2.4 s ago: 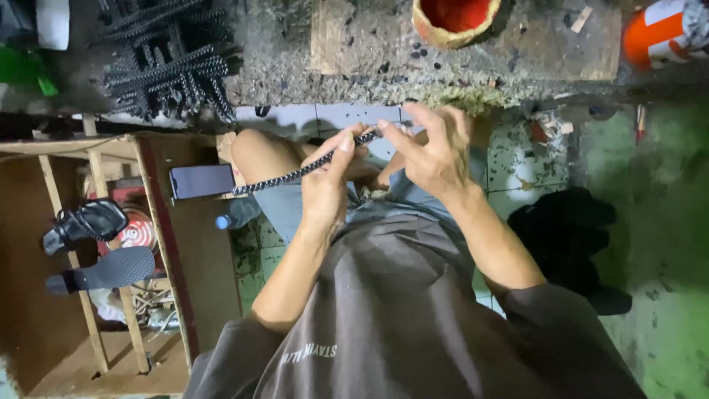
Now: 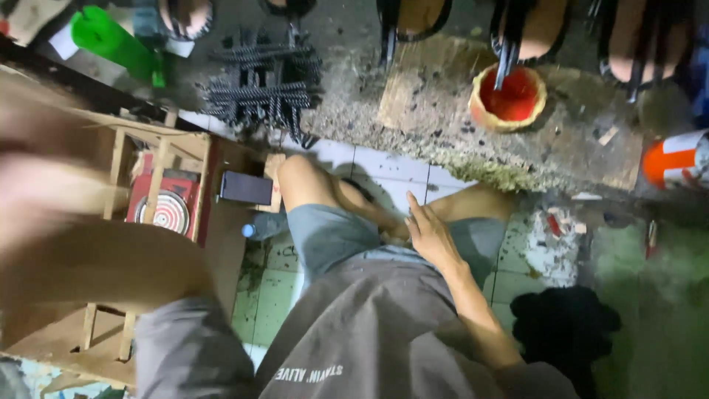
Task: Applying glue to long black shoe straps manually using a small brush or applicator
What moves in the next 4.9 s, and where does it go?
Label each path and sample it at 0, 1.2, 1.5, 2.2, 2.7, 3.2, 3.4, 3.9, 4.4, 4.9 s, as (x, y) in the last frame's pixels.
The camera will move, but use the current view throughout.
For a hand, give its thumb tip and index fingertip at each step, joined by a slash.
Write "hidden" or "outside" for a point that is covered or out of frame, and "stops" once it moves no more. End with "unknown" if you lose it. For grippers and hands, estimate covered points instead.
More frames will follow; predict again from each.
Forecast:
black dotted shoe strap: hidden hidden (369, 207) (383, 212) (393, 211) (393, 210) (390, 211) (382, 186) (370, 186) (368, 186)
left hand: (179, 178)/(171, 131) (313, 106)/(315, 90) (387, 177)/(392, 160) (405, 183)/(414, 169) (413, 190)/(422, 177) (411, 186)/(418, 172) (412, 186)/(419, 172) (380, 154)/(379, 138) (425, 190)/(431, 177) (413, 172)/(418, 164)
right hand: (409, 222)/(409, 192) (509, 92)/(528, 63) (542, 87)/(528, 71) (568, 91)/(552, 94) (454, 181)/(444, 166) (452, 180)/(433, 175) (452, 184)/(435, 178) (401, 223)/(421, 176) (435, 197)/(457, 145) (445, 185)/(432, 168)

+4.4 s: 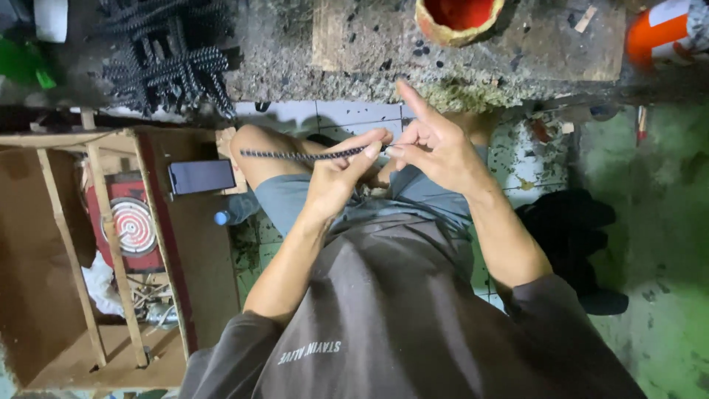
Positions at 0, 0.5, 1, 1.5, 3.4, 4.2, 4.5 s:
left hand: (377, 147)/(382, 129) (359, 130)/(365, 117) (355, 129)/(363, 115) (341, 130)/(352, 118) unknown
right hand: (393, 151)/(404, 83) (400, 135)/(379, 120) (412, 127)/(385, 113) (404, 127)/(382, 121) (387, 171)/(381, 143) (399, 179)/(398, 148) (391, 169)/(386, 136)

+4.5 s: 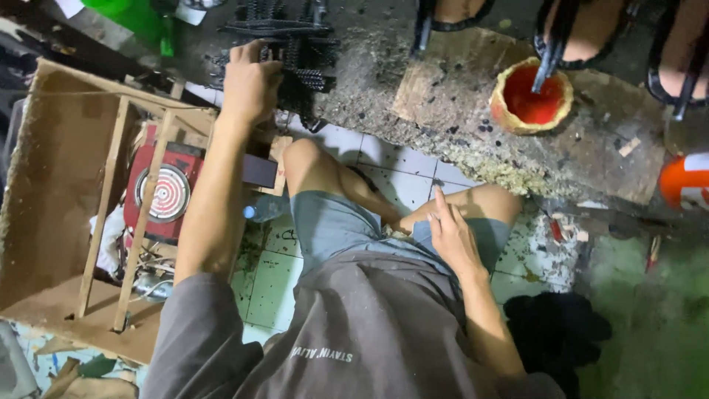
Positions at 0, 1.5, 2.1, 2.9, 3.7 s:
black dotted shoe strap: hidden (395, 215) (398, 211) (372, 166) (357, 187)
left hand: (278, 75)/(282, 63) (413, 189)/(431, 172) (411, 183)/(431, 168) (419, 190)/(429, 165) (406, 169)/(417, 162)
right hand: (431, 217)/(435, 187) (474, 174)/(459, 158) (471, 181)/(453, 174) (422, 211)/(443, 156) (448, 181)/(431, 164)

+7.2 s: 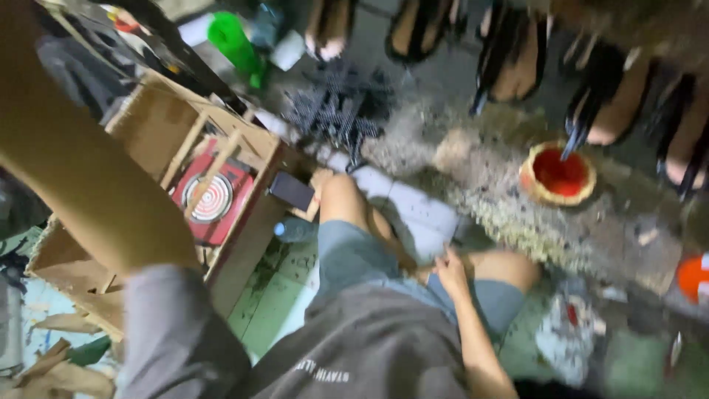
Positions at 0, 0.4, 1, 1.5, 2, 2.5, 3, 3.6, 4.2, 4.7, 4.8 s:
black dotted shoe strap: hidden hidden hidden (420, 201) (411, 238) (414, 242) (415, 246) (416, 252) (415, 229) (402, 205) (399, 203)
left hand: (62, 59)/(47, 50) (357, 103)/(354, 103) (373, 84)/(378, 80) (427, 208)/(428, 191) (433, 219)/(446, 206) (436, 221)/(448, 209) (439, 225)/(450, 214) (441, 235)/(454, 221) (437, 249)/(419, 274) (421, 207)/(436, 215) (418, 202)/(434, 210)
right hand: (438, 257)/(445, 244) (436, 259)/(443, 243) (435, 266)/(444, 240) (557, 166)/(599, 148) (566, 213)/(555, 197) (481, 229)/(466, 217) (477, 223)/(461, 211) (476, 233)/(457, 220) (451, 257)/(470, 206) (557, 155)/(567, 162) (588, 163)/(594, 153)

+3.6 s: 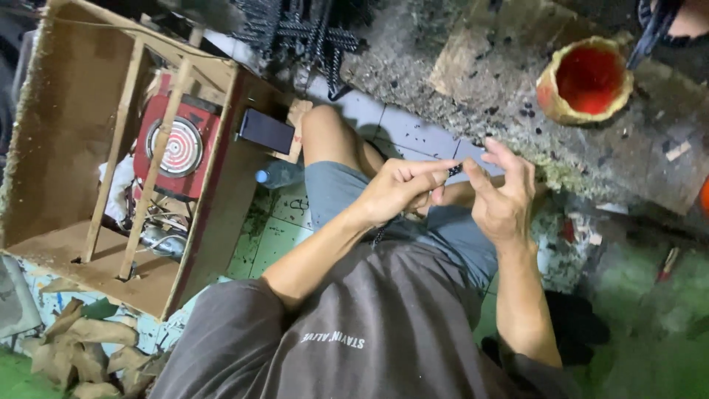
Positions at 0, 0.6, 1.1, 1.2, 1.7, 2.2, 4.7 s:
black dotted shoe strap: (412, 199) (410, 172) (392, 145) (389, 143) (395, 144) (384, 143) hidden
left hand: (441, 177)/(457, 159) (437, 195)/(416, 223) (416, 145)/(435, 154) (412, 139)/(432, 147) (427, 142)/(442, 147) (412, 140)/(433, 147) unknown
right hand: (482, 171)/(461, 158) (453, 201)/(476, 138) (590, 58)/(599, 66) (635, 66)/(643, 51) (484, 156)/(469, 141) (498, 155)/(483, 137) (422, 195)/(426, 181)

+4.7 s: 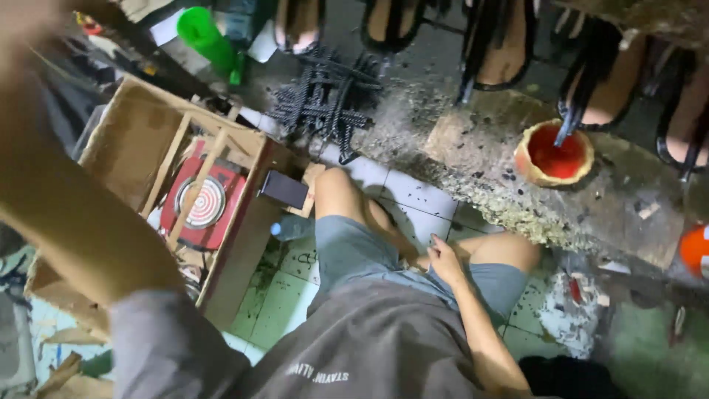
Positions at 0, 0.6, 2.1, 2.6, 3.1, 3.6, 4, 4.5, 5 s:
black dotted shoe strap: hidden hidden (426, 220) (414, 241) (407, 242) (414, 238) (415, 200) (398, 216) (406, 215)
right hand: (428, 249)/(432, 235) (432, 245)/(435, 230) (523, 215)/(511, 215) (472, 201)/(505, 168) (483, 211)/(467, 202) (491, 200)/(479, 186) (428, 247)/(460, 200) (462, 215)/(499, 172) (470, 228)/(485, 209)

